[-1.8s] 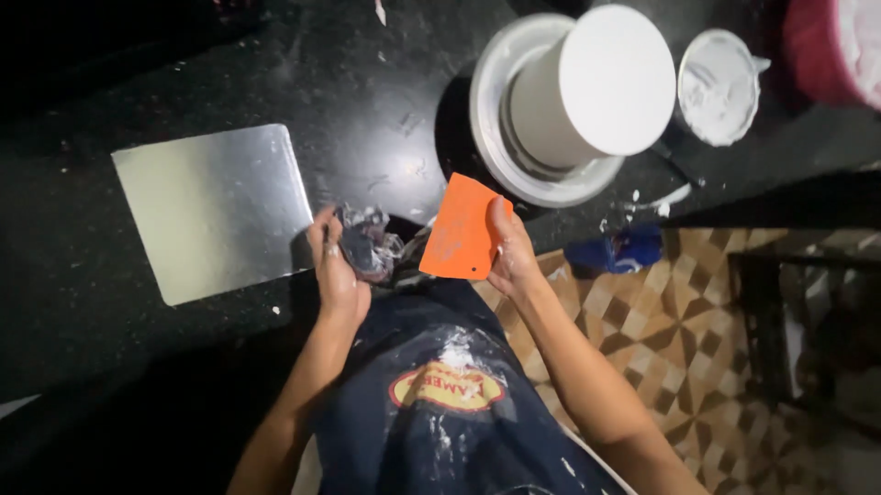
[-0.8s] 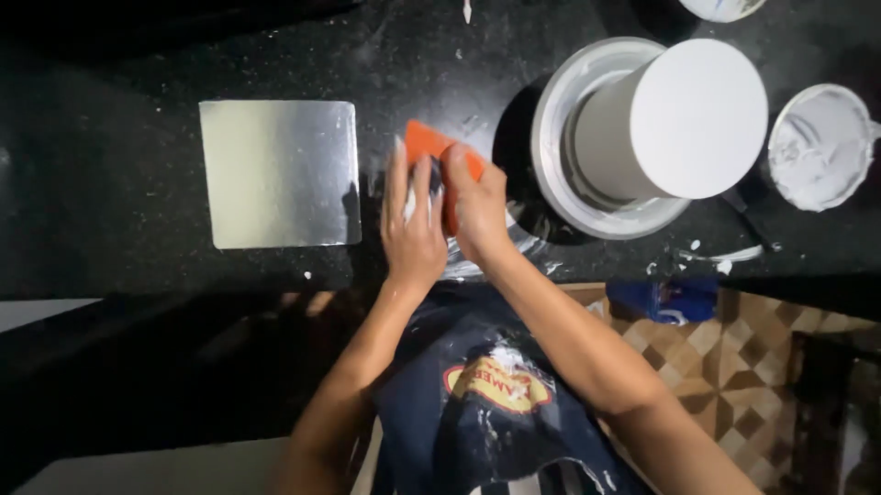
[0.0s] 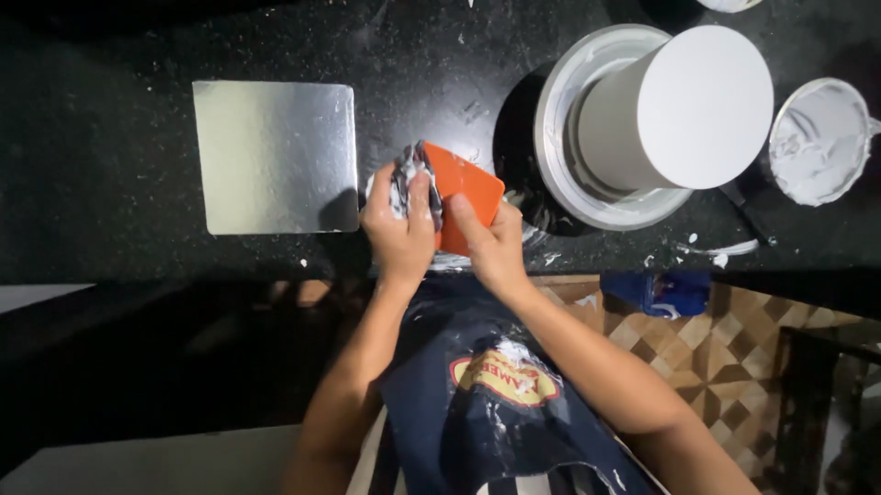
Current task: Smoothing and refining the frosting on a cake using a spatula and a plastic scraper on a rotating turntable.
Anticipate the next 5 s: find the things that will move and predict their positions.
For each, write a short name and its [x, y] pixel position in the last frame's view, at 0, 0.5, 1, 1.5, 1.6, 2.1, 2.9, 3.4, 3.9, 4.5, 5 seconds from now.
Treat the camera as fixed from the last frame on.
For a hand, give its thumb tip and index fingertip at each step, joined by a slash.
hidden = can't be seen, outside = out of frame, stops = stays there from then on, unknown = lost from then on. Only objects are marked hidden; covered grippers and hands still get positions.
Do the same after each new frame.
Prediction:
orange plastic scraper: [461, 193] [495, 152] [537, 344] [752, 235] [744, 219] [727, 206] [723, 209] [721, 213] [712, 214] [707, 210] [708, 188]
dark frosting-stained cloth: [414, 183] [408, 222] [424, 182] [423, 169] stops
round silver cake turntable: [621, 128] [621, 128] [621, 128] [635, 144] [634, 148] [630, 156] [652, 162] [631, 161] [635, 165] [624, 162] [646, 163]
tall white frosted cake: [679, 110] [679, 110] [679, 110] [680, 125] [677, 127] [667, 138] [701, 147] [672, 141] [677, 141] [664, 134] [708, 136]
left hand: [417, 174]/[405, 161] [415, 205]/[410, 195] [474, 185]/[466, 159] [546, 201]/[548, 187] [545, 194]/[547, 181] [541, 163]/[547, 155] [576, 189]/[571, 187] [554, 165]/[548, 168] [568, 153]/[560, 154] [555, 153]/[546, 156] [565, 198]/[546, 197]
right hand: [452, 206]/[443, 200] [519, 149]/[508, 132] [560, 349]/[556, 339] [740, 268]/[736, 264] [737, 247]/[733, 241] [721, 218]/[733, 206] [714, 218]/[732, 201] [711, 219]/[727, 204] [703, 220]/[722, 205] [696, 218]/[719, 203] [682, 227]/[707, 210]

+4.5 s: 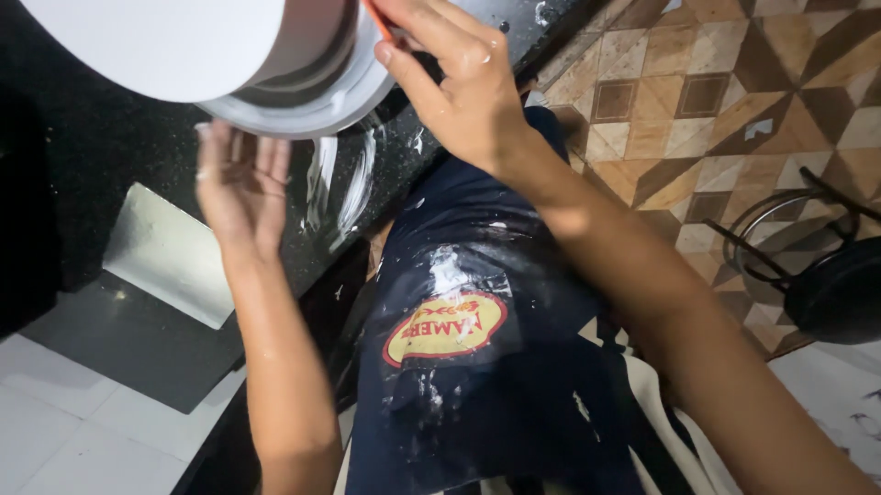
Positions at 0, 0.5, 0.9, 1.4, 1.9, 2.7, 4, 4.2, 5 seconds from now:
orange plastic scraper: [377, 19] outside [324, 4] [317, 6] [315, 3] [315, 7] stops
round silver cake turntable: [285, 30] [287, 10] [287, 5] [280, 7] [286, 8] [292, 14] [282, 20] [284, 20] [277, 24]
tall white frosted cake: [179, 25] outside outside outside outside outside outside outside outside
left hand: [212, 128]/[242, 110] [277, 159]/[297, 143] [303, 178]/[320, 149] [291, 169]/[295, 136] [255, 157]/[257, 121] [315, 206]/[337, 158] [242, 143]/[244, 117] [292, 169]/[295, 142] [253, 153]/[262, 129]
right hand: [383, 47]/outside [383, 79]/[376, 19] [380, 84]/[370, 29] [372, 88]/[364, 31] stops

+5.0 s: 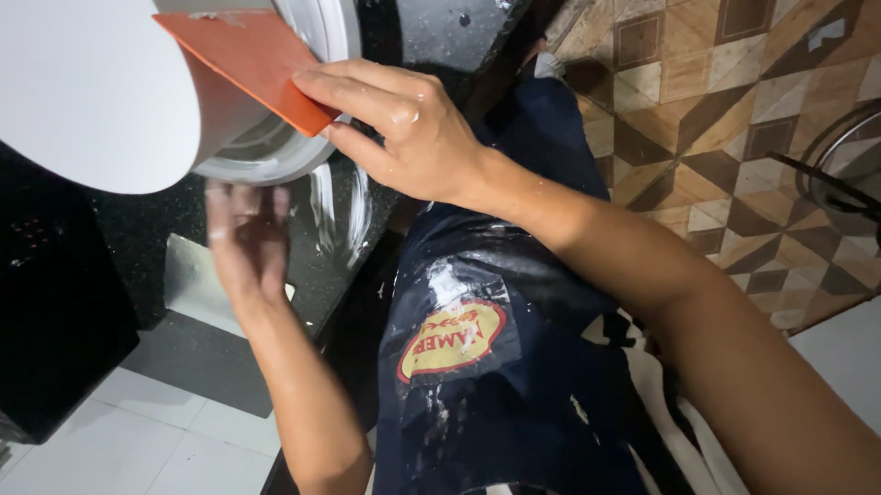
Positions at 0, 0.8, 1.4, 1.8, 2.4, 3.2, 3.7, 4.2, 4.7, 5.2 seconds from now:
orange plastic scraper: [248, 60] [250, 65] [484, 170] [474, 250] [253, 309] [511, 215] [584, 149] [545, 92] [413, 13] [348, 2]
dark frosting-stained cloth: hidden hidden hidden hidden [234, 305] [380, 254] [494, 168] [312, 202] stops
round silver cake turntable: [246, 63] [248, 65] [249, 52] [271, 71] [271, 71] [271, 71] [271, 71] [271, 71] [260, 38] [259, 40]
tall white frosted cake: [117, 76] [118, 78] [163, 76] hidden hidden [144, 7] [144, 7] [144, 7] [104, 19] [92, 22]
left hand: [247, 195]/[257, 166] [230, 197]/[253, 177] [222, 182]/[223, 167] [279, 233]/[235, 222] [227, 306]/[197, 294] [370, 239]/[357, 212] [504, 171]/[491, 160] [270, 198]/[233, 163] [245, 207]/[250, 193] [211, 189]/[231, 160]
right hand: [332, 124]/[304, 72] [330, 131]/[302, 81] [520, 210]/[517, 204] [505, 285]/[505, 243] [286, 321]/[273, 303] [531, 247]/[537, 210] [592, 173]/[611, 125] [571, 146]/[567, 127] [446, 65]/[445, 24] [373, 37]/outside

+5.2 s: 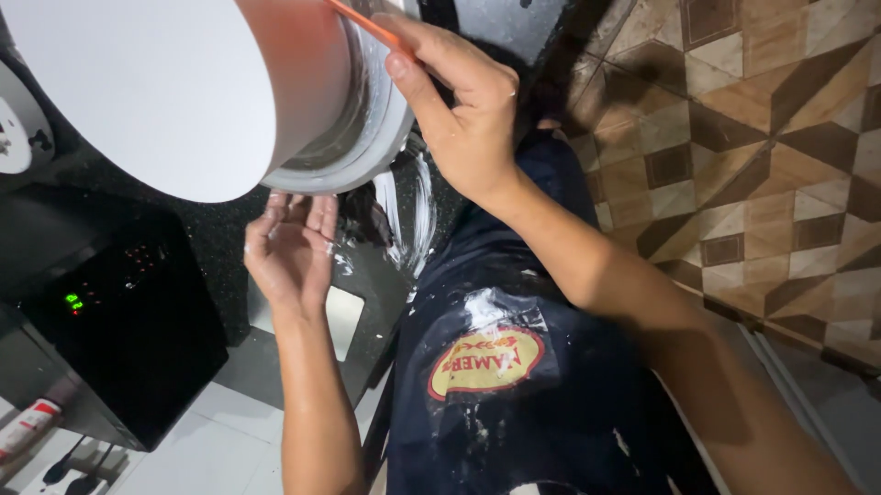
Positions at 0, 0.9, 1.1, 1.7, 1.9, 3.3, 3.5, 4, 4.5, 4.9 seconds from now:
orange plastic scraper: [369, 26] [323, 59] [324, 59] [332, 71] [330, 75] [325, 82] [326, 83] [324, 86] stops
tall white frosted cake: [172, 80] [164, 64] [160, 63] [159, 64] [168, 63] [185, 80] [176, 81] [182, 80] [179, 80] [169, 82]
left hand: [272, 211]/[289, 184] [261, 212]/[290, 206] [246, 210]/[281, 189] [234, 204]/[275, 183] [307, 219]/[329, 191] [355, 224]/[369, 192] [302, 203]/[323, 179] [328, 216]/[349, 185] [341, 213]/[355, 183] [291, 201]/[315, 187]
right hand: [395, 55]/[391, 14] [396, 120]/[380, 70] [396, 123]/[381, 74] [397, 136]/[383, 87] [395, 139]/[381, 91] [392, 145]/[376, 103] [390, 146]/[376, 102] [390, 148]/[372, 107] stops

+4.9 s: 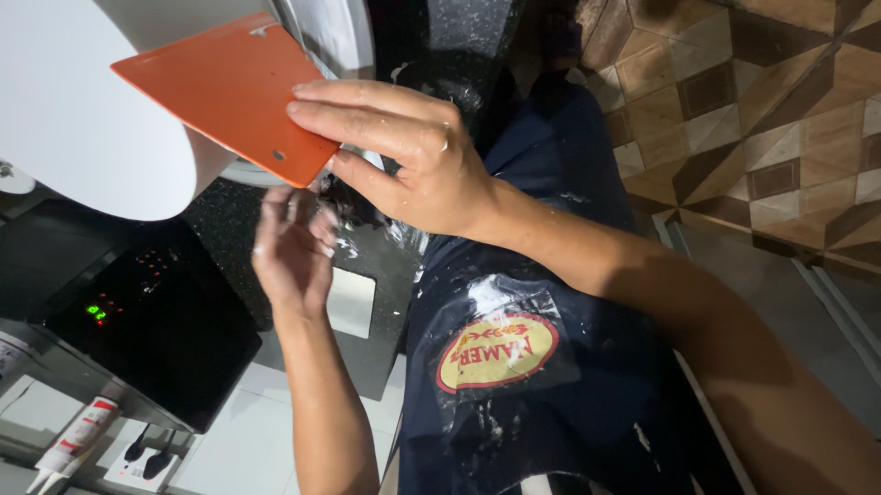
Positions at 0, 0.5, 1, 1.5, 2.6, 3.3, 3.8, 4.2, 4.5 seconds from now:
left hand: [261, 205]/[288, 184] [260, 203]/[289, 184] [261, 203]/[286, 186] [262, 200]/[284, 186] [268, 209]/[284, 184] [299, 211]/[321, 173] [292, 215]/[307, 173] [257, 203]/[272, 175] [300, 208]/[308, 171]

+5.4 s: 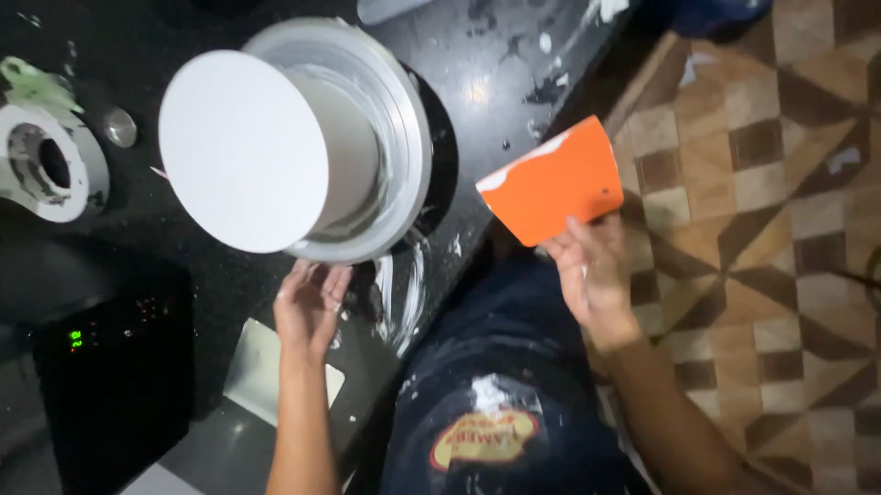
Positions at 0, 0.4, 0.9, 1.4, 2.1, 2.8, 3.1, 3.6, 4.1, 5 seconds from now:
orange plastic scraper: [553, 183] [525, 169] [451, 137] [416, 106] [421, 109] [418, 119] [461, 107] [548, 175] [566, 164] [593, 165]
left hand: [302, 268]/[315, 250] [311, 276]/[319, 263] [327, 279]/[337, 268] [313, 274]/[324, 269] [309, 271]/[319, 272] [305, 271]/[311, 277] [368, 290]/[359, 278] [496, 255]/[474, 169] [500, 278]/[473, 186] [510, 254]/[493, 171]
right hand: [571, 218]/[581, 183] [540, 208]/[542, 177] [474, 182]/[469, 153] [445, 153]/[436, 132] [450, 158]/[441, 137] [450, 167]/[440, 144] [481, 159]/[472, 133] [565, 224]/[572, 193] [593, 214]/[591, 184] [609, 220]/[609, 199]

